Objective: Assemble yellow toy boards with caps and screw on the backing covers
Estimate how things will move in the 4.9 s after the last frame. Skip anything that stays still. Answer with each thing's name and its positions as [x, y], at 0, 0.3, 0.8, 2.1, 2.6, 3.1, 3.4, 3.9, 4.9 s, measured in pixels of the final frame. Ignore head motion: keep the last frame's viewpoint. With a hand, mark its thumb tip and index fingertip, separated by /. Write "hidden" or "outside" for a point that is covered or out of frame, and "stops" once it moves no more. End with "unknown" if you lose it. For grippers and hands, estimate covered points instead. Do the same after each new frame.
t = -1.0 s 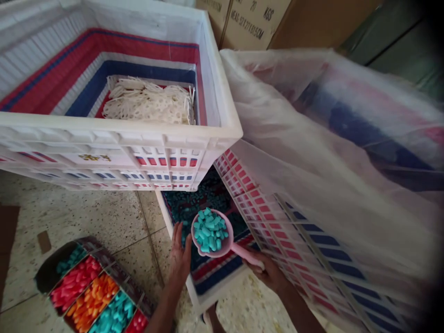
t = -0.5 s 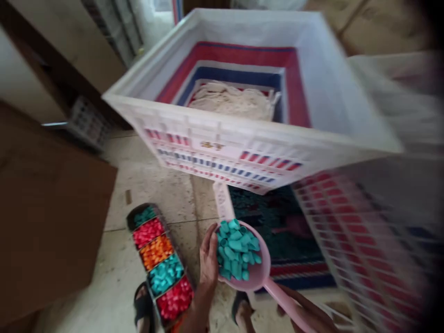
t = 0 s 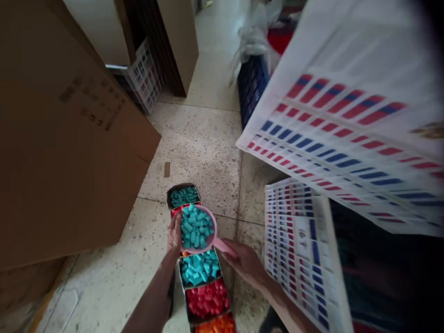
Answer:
pink plastic scoop: [201, 231] [183, 214] [175, 207] [175, 215] [272, 221] [365, 226] [310, 205] [335, 262] [315, 256]
right hand: [222, 251]/[216, 242] [197, 217]/[200, 221] [186, 196]/[191, 200] [193, 214]/[195, 216] unknown

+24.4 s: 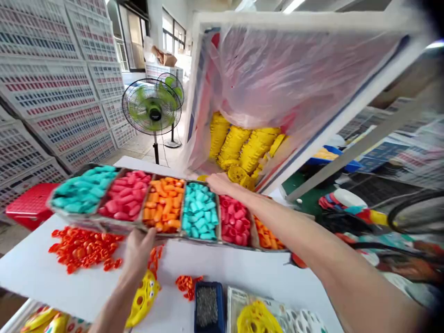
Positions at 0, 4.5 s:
long divided cardboard tray of colored caps: [182, 211] [251, 253]

